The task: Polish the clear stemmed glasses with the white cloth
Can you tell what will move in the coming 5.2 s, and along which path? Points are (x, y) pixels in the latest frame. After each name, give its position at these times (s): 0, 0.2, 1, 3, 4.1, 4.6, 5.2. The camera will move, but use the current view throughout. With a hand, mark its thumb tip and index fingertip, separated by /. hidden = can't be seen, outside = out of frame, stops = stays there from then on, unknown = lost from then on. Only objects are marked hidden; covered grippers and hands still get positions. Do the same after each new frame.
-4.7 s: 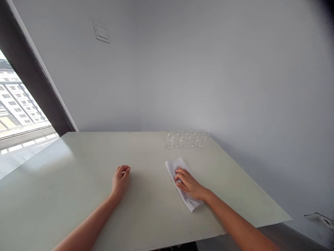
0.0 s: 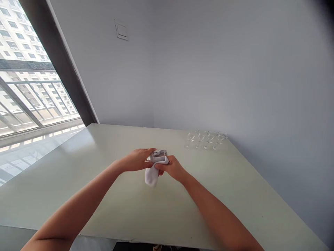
white cloth: (155, 167) (162, 159) (165, 157) (172, 172) (156, 188) (155, 188) (154, 197)
clear stemmed glass: (155, 157) (152, 149) (153, 161) (166, 164) (118, 134) stops
left hand: (153, 162)/(156, 155) (151, 153)/(159, 146) (150, 168)/(148, 167) (168, 169)/(163, 156) (123, 134)/(116, 130) (133, 141)/(130, 132) (193, 144)/(187, 134)
right hand: (158, 163)/(157, 165) (167, 150)/(165, 153) (175, 161)/(167, 161) (161, 161)/(157, 168) (154, 167)/(157, 175) (152, 168)/(155, 176) (152, 172)/(153, 180)

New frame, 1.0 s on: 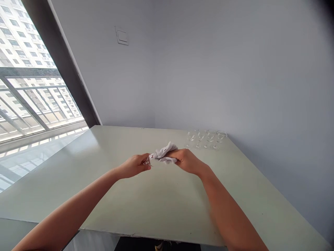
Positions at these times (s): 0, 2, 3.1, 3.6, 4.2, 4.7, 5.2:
white cloth: (164, 155) (172, 170) (157, 186) (155, 186) (155, 195) (155, 190) (157, 179)
clear stemmed glass: (153, 159) (165, 162) (120, 135) stops
clear stemmed glass: (190, 139) (190, 139) (190, 139) (190, 139) (190, 138) (170, 133) (136, 148)
left hand: (150, 166)/(148, 165) (168, 167)/(163, 155) (124, 135)/(118, 131) (135, 142)/(131, 133) (193, 143)/(187, 134) (172, 140)/(170, 136) (142, 152)/(139, 150)
right hand: (173, 159)/(166, 159) (161, 160)/(157, 167) (154, 166)/(158, 174) (153, 167)/(155, 175) (153, 171)/(153, 178) (152, 169)/(155, 176) (160, 162)/(154, 160)

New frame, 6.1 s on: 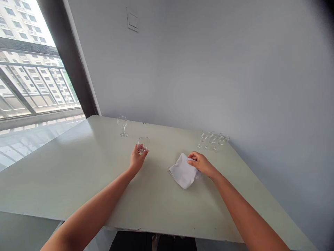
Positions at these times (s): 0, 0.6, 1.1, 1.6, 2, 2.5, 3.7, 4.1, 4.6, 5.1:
white cloth: (183, 172) (177, 169) (182, 157) (177, 168) (179, 177) (169, 164) (169, 183) (168, 178) (167, 178) (177, 173)
clear stemmed glass: (142, 146) (143, 146) (142, 146) (142, 145) (148, 148) (153, 152) (158, 176) (165, 168) (165, 170) (168, 178)
left hand: (147, 150)/(144, 147) (148, 150)/(144, 148) (147, 150)/(144, 147) (147, 150)/(144, 147) (148, 153)/(146, 146) (154, 157)/(151, 147) (164, 173)/(160, 177) (164, 173)/(167, 164) (161, 173)/(167, 163) (164, 181)/(159, 188)
right hand: (188, 160)/(189, 159) (184, 160)/(181, 160) (185, 150)/(185, 152) (193, 181)/(185, 176) (164, 165)/(167, 163) (173, 151)/(171, 152) (170, 187)/(167, 184) (176, 167)/(172, 174) (175, 166)/(172, 173) (182, 179)/(168, 179)

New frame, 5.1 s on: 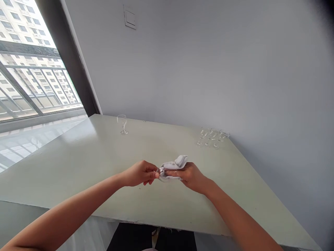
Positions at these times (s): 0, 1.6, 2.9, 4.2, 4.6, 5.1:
white cloth: (173, 168) (159, 150) (159, 153) (183, 161) (181, 160) (210, 152)
clear stemmed glass: (162, 172) (160, 145) (145, 146) (117, 131) stops
left hand: (159, 175)/(155, 182) (157, 156)/(153, 142) (143, 144)/(147, 144) (119, 132)/(106, 124) (149, 135)/(144, 126) (199, 140)/(195, 133)
right hand: (178, 174)/(165, 174) (163, 151)/(154, 151) (161, 152)/(159, 149) (188, 159)/(188, 156) (186, 159)/(184, 156) (218, 151)/(215, 154)

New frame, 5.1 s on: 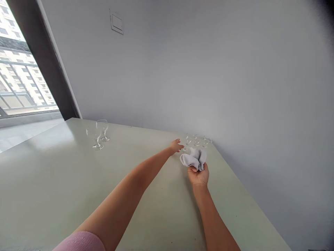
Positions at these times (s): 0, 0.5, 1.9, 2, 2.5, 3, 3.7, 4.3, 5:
white cloth: (194, 160) (192, 158) (164, 167) (164, 171) (160, 178) (162, 174) (163, 181) (162, 178) (150, 191)
clear stemmed glass: (187, 142) (185, 143) (154, 161) (155, 163) (154, 163) (156, 165) (159, 171) (157, 171) (150, 176)
left hand: (184, 147)/(180, 139) (187, 147)/(184, 144) (159, 166)/(154, 153) (160, 168)/(155, 154) (159, 168)/(153, 154) (160, 171)/(156, 157) (155, 174)/(160, 163) (152, 179)/(151, 172) (147, 178)/(149, 170)
right hand: (201, 159)/(198, 162) (207, 158)/(198, 157) (163, 171)/(162, 161) (166, 169)/(163, 163) (164, 168)/(161, 162) (162, 181)/(158, 164) (162, 179)/(159, 169) (159, 181)/(159, 169) (155, 189)/(149, 178)

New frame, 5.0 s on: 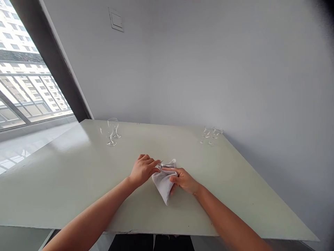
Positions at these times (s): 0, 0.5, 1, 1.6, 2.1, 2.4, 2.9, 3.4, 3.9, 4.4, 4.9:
white cloth: (165, 181) (171, 177) (169, 178) (166, 176) (187, 155) (169, 157) (176, 154) (174, 148) (171, 155) (164, 155) (172, 152)
clear stemmed glass: (163, 167) (168, 167) (165, 170) (154, 186) (159, 160) (165, 161) (171, 156) (172, 143) (171, 146) (160, 145) (160, 142)
left hand: (160, 170)/(161, 162) (162, 170)/(165, 163) (159, 173)/(158, 173) (154, 184)/(154, 199) (159, 164)/(156, 171) (165, 171)/(159, 178) (165, 163)/(168, 156) (168, 152)/(166, 141) (167, 147)/(167, 142) (166, 146)/(161, 141) (162, 140)/(162, 137)
right hand: (170, 178)/(162, 169) (170, 176)/(167, 171) (170, 178)/(165, 175) (171, 183)/(160, 187) (189, 160)/(175, 156) (165, 170)/(160, 164) (174, 142)/(170, 147) (173, 149)/(170, 147) (172, 150)/(168, 150) (163, 158)/(164, 156) (175, 147)/(170, 148)

